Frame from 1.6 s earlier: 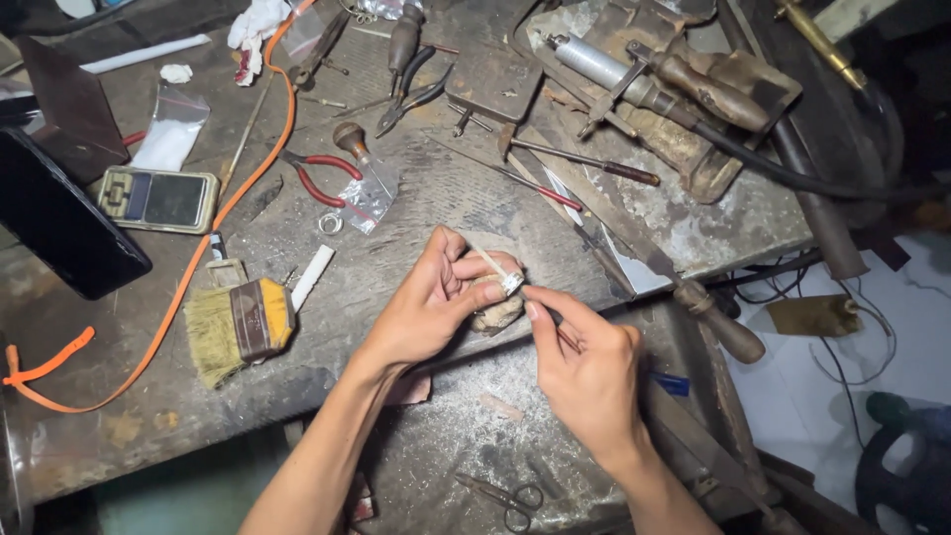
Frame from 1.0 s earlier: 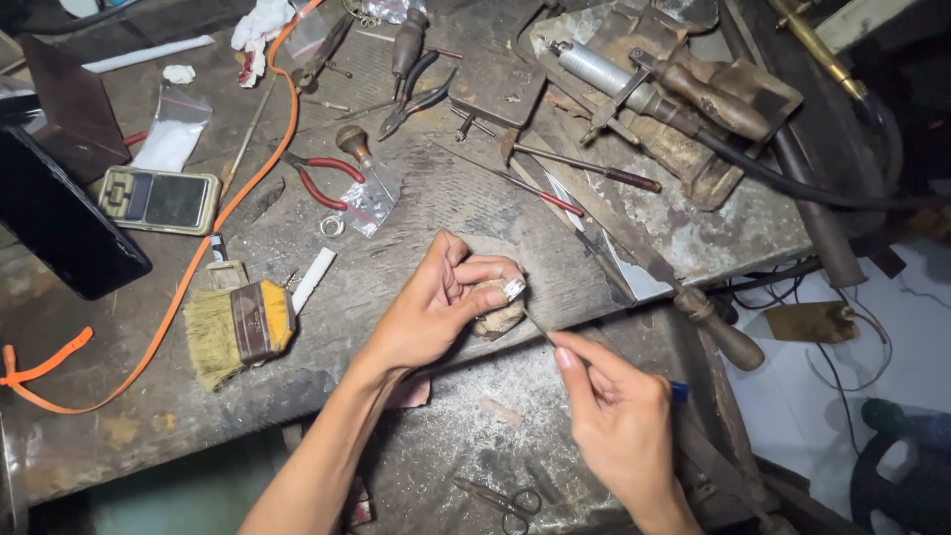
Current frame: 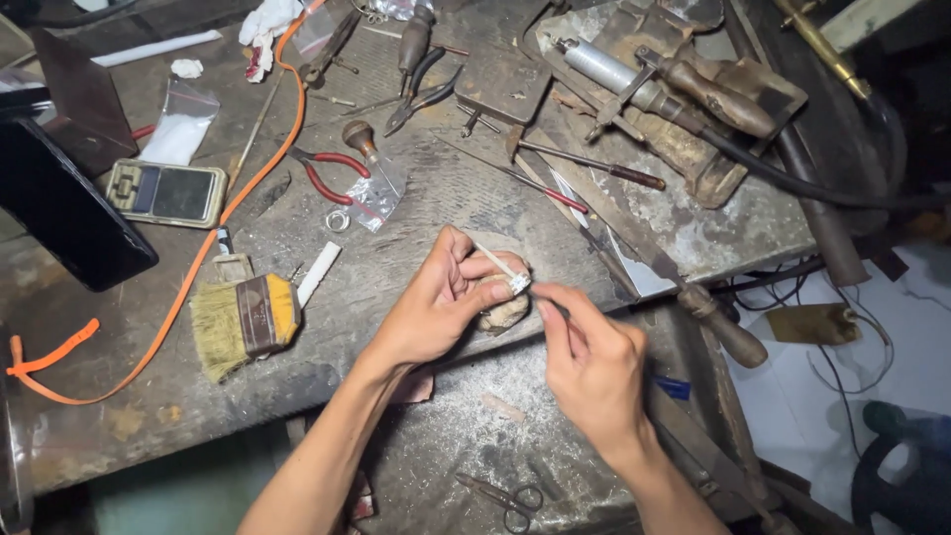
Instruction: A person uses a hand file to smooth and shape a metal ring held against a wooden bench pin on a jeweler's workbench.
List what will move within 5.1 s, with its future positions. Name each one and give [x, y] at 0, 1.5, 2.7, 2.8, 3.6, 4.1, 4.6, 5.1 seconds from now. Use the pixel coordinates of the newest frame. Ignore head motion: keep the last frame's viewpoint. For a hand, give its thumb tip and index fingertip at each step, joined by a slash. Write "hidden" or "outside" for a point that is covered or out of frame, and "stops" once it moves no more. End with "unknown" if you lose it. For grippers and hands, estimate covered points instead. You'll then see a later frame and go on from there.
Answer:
thin needle file with dark red handle: [526, 291] [552, 327] [552, 319] [535, 288] [531, 293] [552, 330] [547, 320] [535, 294]
right hand: [545, 312]/[538, 289] [556, 340]/[554, 319] [560, 334]/[558, 311] [543, 310]/[543, 290] [539, 316]/[534, 293] [560, 351]/[554, 329] [554, 338]/[551, 319] [542, 312]/[540, 293]

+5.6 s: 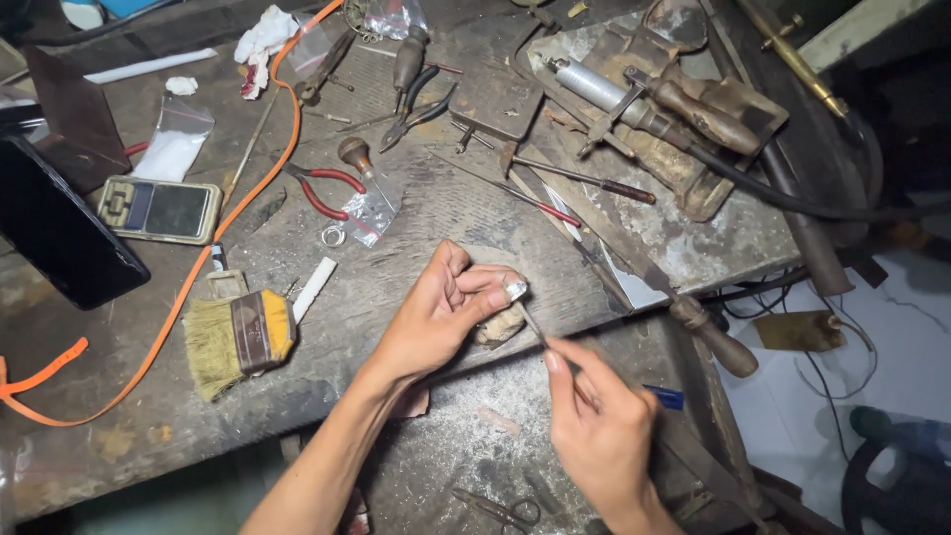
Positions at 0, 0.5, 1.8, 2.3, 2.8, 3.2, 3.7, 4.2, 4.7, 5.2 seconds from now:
thin needle file with dark red handle: [545, 342] [540, 331] [541, 329] [553, 338] [534, 312] [528, 310] [536, 328] [546, 346] [531, 313] [534, 323]
right hand: [548, 365]/[547, 342] [546, 345]/[539, 330] [545, 342]/[539, 328] [565, 365]/[557, 342] [542, 327]/[541, 308] [536, 325]/[534, 306] [536, 336]/[533, 319] [547, 363]/[543, 339] [539, 331]/[533, 313] [535, 335]/[529, 316]

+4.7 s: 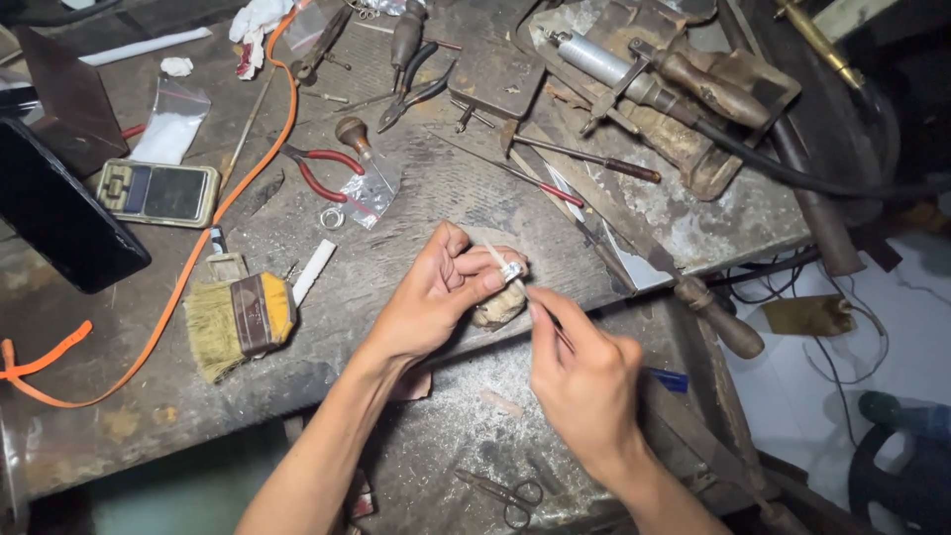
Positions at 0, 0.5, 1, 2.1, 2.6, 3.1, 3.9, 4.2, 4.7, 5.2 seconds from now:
silver ring: [511, 270] [511, 272] [512, 271] [507, 262] [473, 237] [473, 236] [471, 243] [480, 243] [500, 271] [520, 285]
thin needle file with dark red handle: [528, 294] [530, 303] [536, 323] [544, 319] [549, 288] [536, 282] [522, 298] [515, 292] [499, 253] [499, 253]
flat tapered hand file: [574, 220] [574, 220] [574, 220] [574, 220] [574, 220] [574, 220] [574, 220] [574, 220] [569, 218] [546, 241]
left hand: [495, 275]/[461, 267] [498, 277]/[460, 266] [497, 276]/[459, 267] [493, 269]/[461, 258] [462, 244]/[481, 238] [470, 252]/[482, 238] [461, 247]/[474, 244] [481, 262]/[488, 247] [510, 290]/[479, 248] [525, 300]/[527, 273]
right hand: [536, 312]/[530, 293] [532, 316]/[526, 297] [549, 343]/[548, 321] [558, 337]/[546, 312] [564, 303]/[573, 282] [560, 313]/[567, 293] [553, 319]/[553, 305] [550, 319]/[550, 303] [587, 242]/[578, 230] [555, 275]/[560, 248]

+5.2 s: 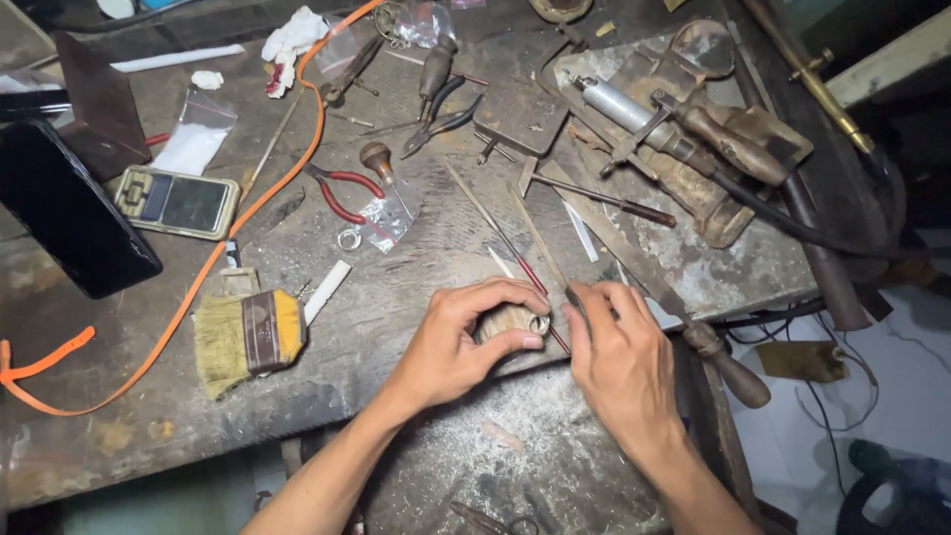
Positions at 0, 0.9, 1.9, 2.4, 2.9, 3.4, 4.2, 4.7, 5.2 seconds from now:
flat tapered hand file: [562, 278] [583, 377] [574, 369] [566, 356] [561, 349] [558, 346] [551, 331] stops
right hand: [569, 312]/[575, 285] [608, 410]/[603, 393] [601, 400]/[593, 375] [593, 392]/[588, 359] [591, 384]/[584, 351] [587, 384]/[583, 349] [583, 365]/[577, 333] stops

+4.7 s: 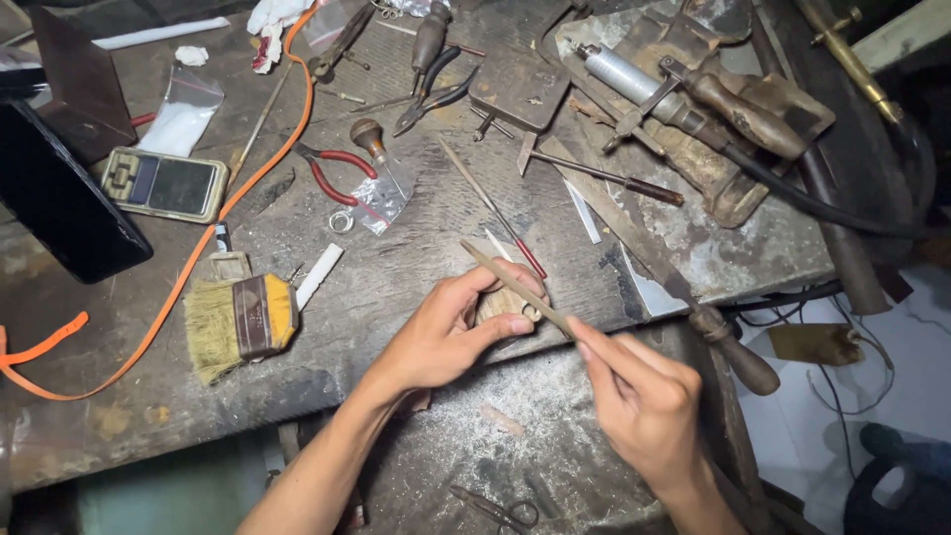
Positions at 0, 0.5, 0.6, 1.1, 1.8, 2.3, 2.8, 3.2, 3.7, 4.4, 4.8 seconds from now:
flat tapered hand file: [550, 314] [546, 310] [542, 307] [541, 309] [574, 348] [567, 338] [575, 347] [552, 323] [555, 325] [567, 338] [578, 352]
right hand: [583, 352]/[578, 320] [582, 347]/[573, 317] [575, 344]/[569, 313] [577, 345]/[568, 312] [603, 380]/[595, 350] [598, 374]/[593, 339] [603, 379]/[596, 346] [584, 359]/[579, 326] [588, 361]/[582, 327] [600, 372]/[593, 340] [604, 385]/[599, 350]

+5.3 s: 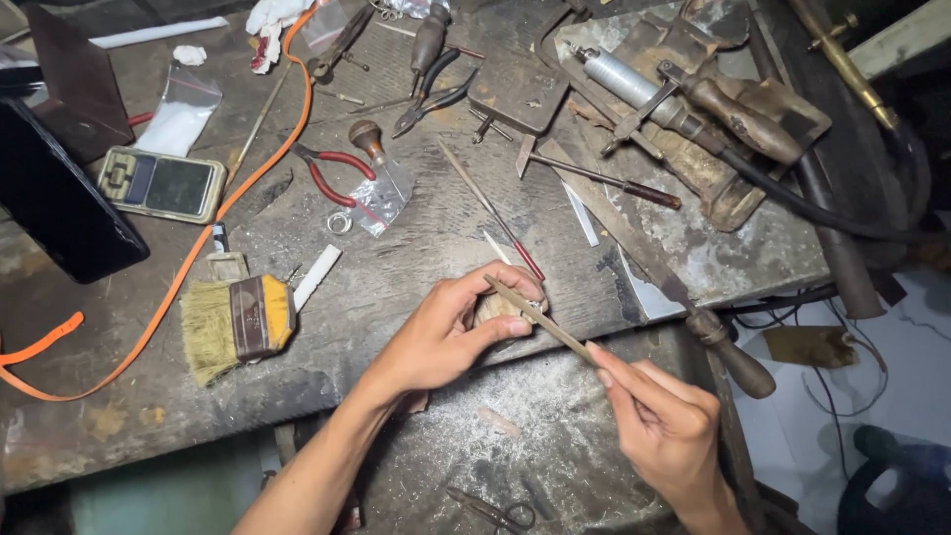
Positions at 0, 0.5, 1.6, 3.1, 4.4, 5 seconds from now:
flat tapered hand file: [572, 345] [572, 339] [557, 321] [553, 364] [557, 364] [543, 329]
left hand: [531, 324]/[540, 300] [530, 323]/[539, 299] [532, 325]/[539, 296] [539, 333]/[512, 295] [525, 330]/[518, 313] [528, 330]/[519, 316]
right hand: [603, 374]/[596, 344] [601, 369]/[598, 338] [589, 352]/[582, 323] [571, 404]/[570, 375] [577, 404]/[577, 375] [566, 378]/[567, 346]

